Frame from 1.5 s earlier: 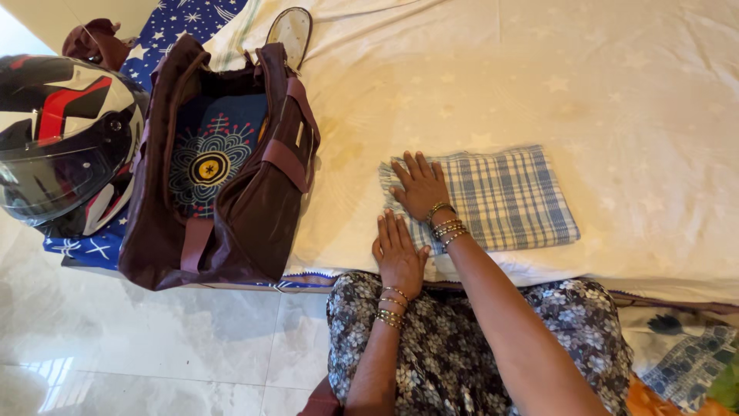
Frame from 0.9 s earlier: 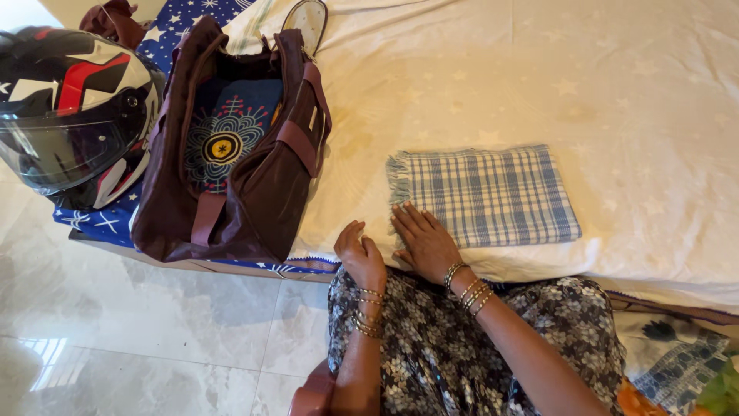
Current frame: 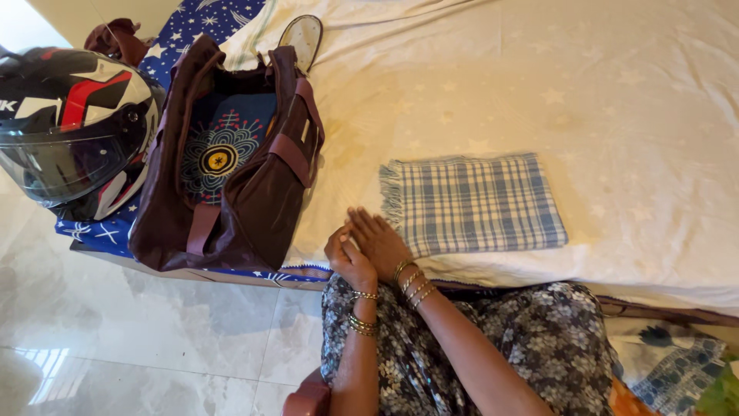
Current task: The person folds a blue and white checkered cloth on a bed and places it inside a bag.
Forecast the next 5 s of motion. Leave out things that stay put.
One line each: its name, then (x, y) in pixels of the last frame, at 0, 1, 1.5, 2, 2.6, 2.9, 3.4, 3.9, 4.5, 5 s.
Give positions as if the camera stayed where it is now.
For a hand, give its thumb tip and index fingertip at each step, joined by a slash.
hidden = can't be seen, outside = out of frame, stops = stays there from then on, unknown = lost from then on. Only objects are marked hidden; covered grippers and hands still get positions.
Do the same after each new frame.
blue and white checkered cloth: (473, 206) (473, 206) (473, 206) (473, 203) (502, 250) (472, 224) (470, 211) stops
left hand: (344, 236)/(348, 226) (432, 247)/(417, 214) (409, 252)/(408, 225) (393, 235)/(399, 222) (380, 198)/(375, 190) (425, 217)/(410, 184) (411, 221)/(407, 200) (445, 264)/(452, 227) (428, 240)/(406, 207) (455, 210)/(435, 183)
right hand: (356, 247)/(350, 216) (506, 206)/(518, 186) (536, 230)/(556, 216) (542, 231)/(550, 213) (613, 191)/(631, 176) (512, 213)/(532, 188) (514, 217)/(534, 196) (443, 250)/(458, 216) (514, 226)/(541, 203) (480, 187)/(498, 164)

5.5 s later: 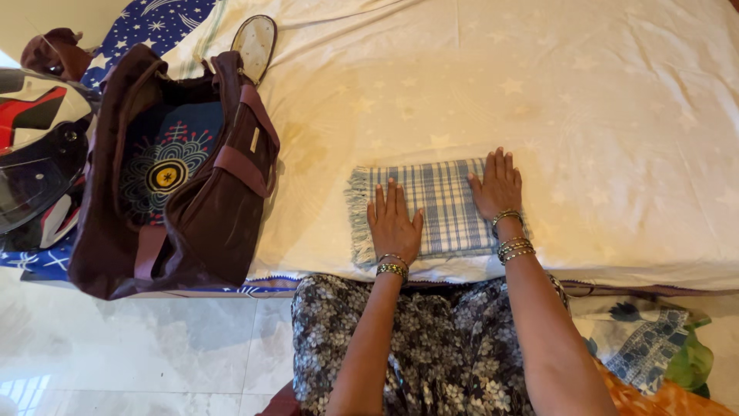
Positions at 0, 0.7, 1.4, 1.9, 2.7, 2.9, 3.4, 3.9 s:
left hand: (420, 209)/(398, 185) (408, 239)/(388, 213) (409, 189)/(385, 166) (378, 192)/(366, 170) (366, 219)/(353, 194) (367, 222)/(355, 200) (378, 235)/(369, 214) (381, 234)/(371, 212)
right hand: (470, 173)/(493, 153) (485, 202)/(506, 179) (483, 209)/(505, 185) (482, 210)/(504, 185) (479, 211)/(501, 186) (480, 210)/(505, 186) (490, 212)/(514, 190) (493, 216)/(518, 195)

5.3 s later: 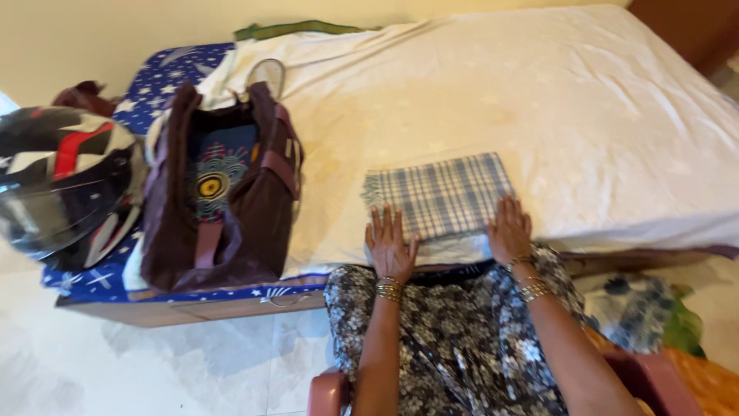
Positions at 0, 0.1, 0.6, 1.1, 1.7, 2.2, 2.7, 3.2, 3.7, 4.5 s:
left hand: (417, 233)/(397, 208) (424, 237)/(404, 210) (448, 255)/(440, 221) (421, 232)/(416, 212) (419, 240)/(405, 215) (429, 249)/(418, 219) (431, 262)/(410, 226) (426, 247)/(410, 225) (437, 245)/(412, 218) (429, 257)/(408, 233)
right hand: (486, 220)/(502, 197) (485, 225)/(503, 201) (451, 257)/(460, 226) (475, 229)/(480, 203) (500, 218)/(512, 201) (501, 222)/(513, 203) (646, 202)/(735, 215) (477, 206)/(493, 178) (427, 175)/(445, 151) (383, 209)/(387, 184)

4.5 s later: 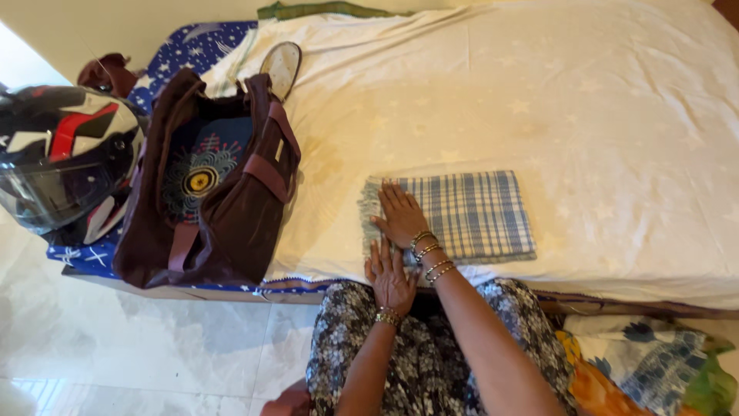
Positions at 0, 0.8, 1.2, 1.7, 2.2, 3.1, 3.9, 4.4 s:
blue and white checkered cloth: (449, 217) (449, 217) (449, 217) (449, 217) (449, 217) (457, 222) (247, 72) (193, 131)
left hand: (416, 271)/(397, 243) (418, 255)/(399, 238) (420, 255)/(401, 243) (433, 268)/(430, 242) (432, 267)/(432, 234) (410, 242)/(395, 231) (193, 137)/(206, 131) (204, 188)/(175, 187)
right hand: (372, 215)/(381, 187) (460, 188)/(483, 164) (458, 184)/(480, 164) (453, 251)/(469, 224) (432, 265)/(440, 238) (519, 231)/(535, 220) (284, 26)/outside (227, 91)/(204, 58)

